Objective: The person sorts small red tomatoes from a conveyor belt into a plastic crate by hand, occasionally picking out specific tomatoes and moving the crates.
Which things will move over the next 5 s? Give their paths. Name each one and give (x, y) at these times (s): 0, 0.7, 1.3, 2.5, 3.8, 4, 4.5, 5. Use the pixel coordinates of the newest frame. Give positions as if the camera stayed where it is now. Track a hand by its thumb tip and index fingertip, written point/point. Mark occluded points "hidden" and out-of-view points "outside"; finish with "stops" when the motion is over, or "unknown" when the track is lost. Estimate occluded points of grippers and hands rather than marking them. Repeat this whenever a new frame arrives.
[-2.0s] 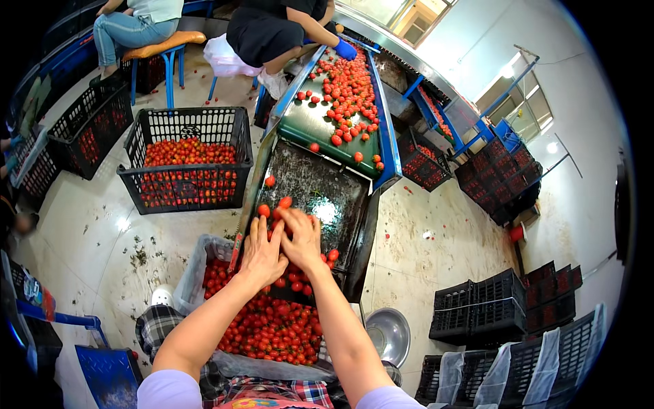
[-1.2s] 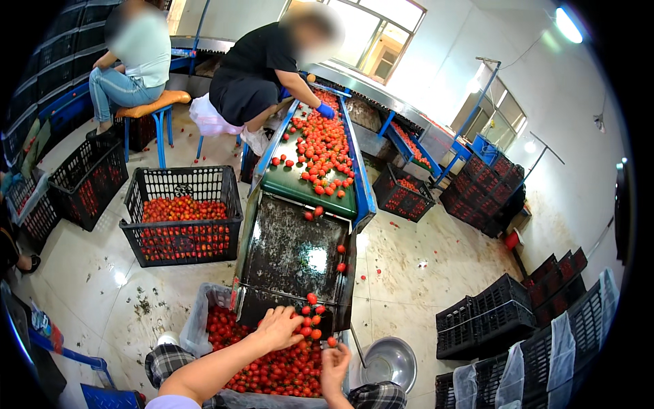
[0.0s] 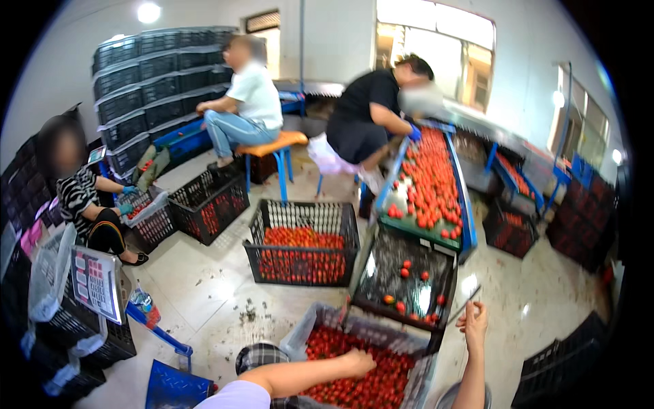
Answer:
left hand: (362, 372)/(365, 366) (338, 406)/(351, 404) (320, 345)/(327, 331) (299, 391)/(305, 385) (355, 383)/(365, 377) (354, 391)/(362, 377) (359, 381)/(360, 381) (359, 368)/(366, 370)
right hand: (468, 301)/(469, 304) (446, 381)/(457, 374) (439, 385)/(449, 377) (436, 374)/(446, 369) (424, 386)/(435, 381) (425, 386)/(435, 380) (472, 338)/(497, 322) (528, 329)/(519, 314)

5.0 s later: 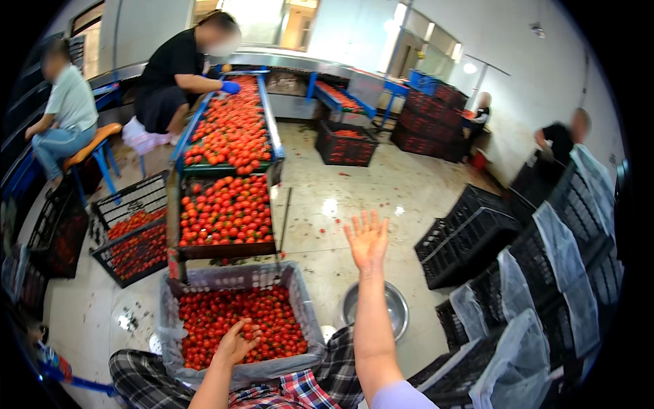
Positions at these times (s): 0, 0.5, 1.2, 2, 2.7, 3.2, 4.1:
small handful of red tomatoes: hidden hidden (248, 331) (232, 336) (72, 211) hidden hidden
left hand: (240, 320)/(249, 320) (234, 326)/(242, 323) (234, 322)/(244, 318) (227, 325)/(230, 325) (84, 222)/(64, 212) (156, 305)/(154, 300) (160, 306)/(157, 299)
right hand: (387, 220)/(373, 210) (394, 191)/(377, 188) (401, 196)/(383, 194) (372, 188)/(356, 187) (333, 251)/(328, 252) (336, 248)/(345, 240) (346, 254)/(351, 249)

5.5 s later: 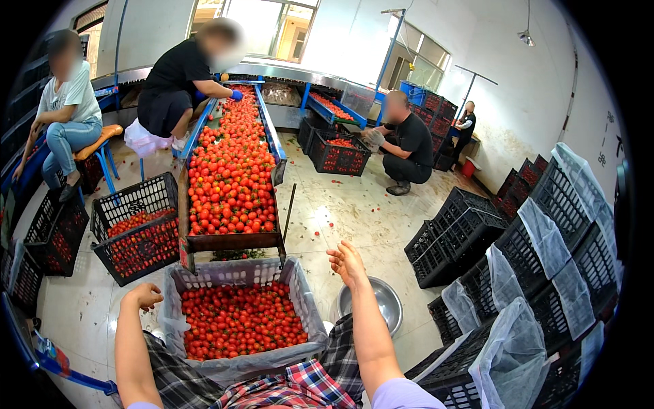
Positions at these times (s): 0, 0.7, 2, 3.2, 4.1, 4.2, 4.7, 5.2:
metal gate lever rod: (289, 213) (289, 213) (289, 213) (289, 213) (288, 235) (293, 243) (293, 249) (293, 250)
left hand: (161, 300)/(156, 294) (167, 300)/(163, 293) (169, 301)/(166, 296) (169, 304)/(165, 297) (174, 249)/(172, 245) (213, 232)/(211, 224) (247, 204)/(243, 203) (182, 175)/(170, 158)
right hand: (339, 244)/(342, 240) (356, 195)/(369, 176) (529, 277)/(494, 250) (559, 332)/(548, 350) (296, 218)/(289, 226) (302, 241)/(294, 248) (304, 256)/(296, 262) (305, 258)/(296, 261)

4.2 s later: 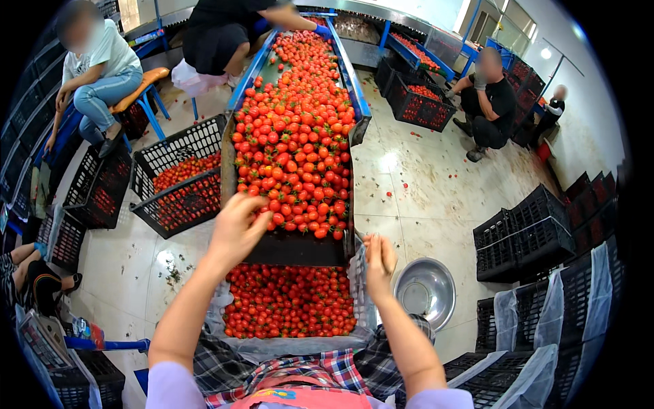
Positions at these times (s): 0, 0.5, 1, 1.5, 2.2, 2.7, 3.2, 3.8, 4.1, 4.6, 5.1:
metal gate lever rod: (364, 241) (362, 251) (361, 252) (366, 272) stops
small orange-red tomato: hidden hidden hidden hidden hidden hidden hidden (271, 192) (263, 183) (247, 166) (228, 147)
left hand: (262, 211)/(259, 199) (309, 165)/(305, 163) (220, 135)/(201, 116) (293, 225)/(286, 203) (288, 224)/(275, 197) (292, 203)/(280, 177) (281, 209)/(271, 188) (283, 211)/(275, 195) (277, 197)/(277, 185) (282, 231)/(283, 217) (210, 153)/(216, 145)
right hand: (374, 232)/(362, 237) (372, 251)/(361, 255) (373, 253)/(362, 254) (336, 283)/(336, 283) (302, 232)/(315, 207) (305, 210)/(318, 188) (303, 222)/(317, 199) (301, 241)/(312, 219) (292, 247)/(305, 222) (290, 254)/(299, 228) (292, 260)/(301, 236)

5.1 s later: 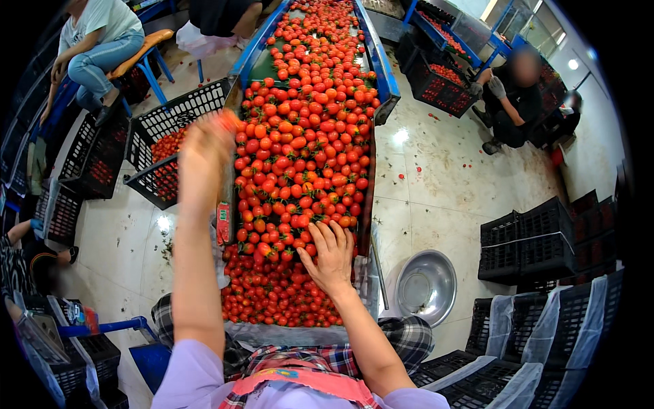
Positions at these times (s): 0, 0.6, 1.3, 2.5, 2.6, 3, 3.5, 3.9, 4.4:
left hand: (206, 129)/(214, 119) (343, 154)/(347, 132) (290, 115)/(274, 94) (298, 141)/(284, 119) (301, 148)/(291, 129) (295, 211)/(292, 190) (293, 255)/(287, 241) (285, 254)/(277, 251) (285, 169)/(273, 146)
right hand: (296, 249)/(307, 224) (310, 203)/(328, 181) (318, 145)/(341, 127) (312, 139)/(331, 123) (313, 147)/(329, 129) (306, 212)/(315, 193) (306, 262)/(313, 244) (305, 263)/(311, 251) (310, 146)/(330, 125)

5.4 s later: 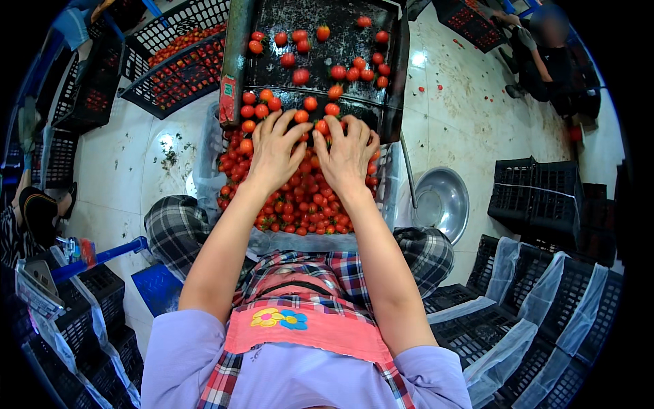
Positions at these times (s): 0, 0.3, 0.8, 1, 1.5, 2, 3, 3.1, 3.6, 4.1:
metal gate lever rod: (409, 174) (409, 174) (419, 136) (430, 94) (425, 65) stops
left hand: (302, 144)/(306, 125) (292, 183)/(286, 176) (286, 213)/(274, 207) (283, 214)/(270, 206) (277, 206)/(269, 196) (274, 156)/(276, 146) (284, 220)/(305, 217) (292, 225)/(315, 227) (338, 169)/(354, 158) (249, 151)/(249, 140)
right hand: (318, 136)/(330, 120) (317, 188)/(325, 170) (433, 144)/(428, 141) (438, 80)/(436, 89) (420, 127)/(425, 129) (385, 185)/(396, 179) (410, 183)/(419, 172) (406, 184)/(416, 172) (405, 182)/(414, 169) (407, 186)/(416, 175)

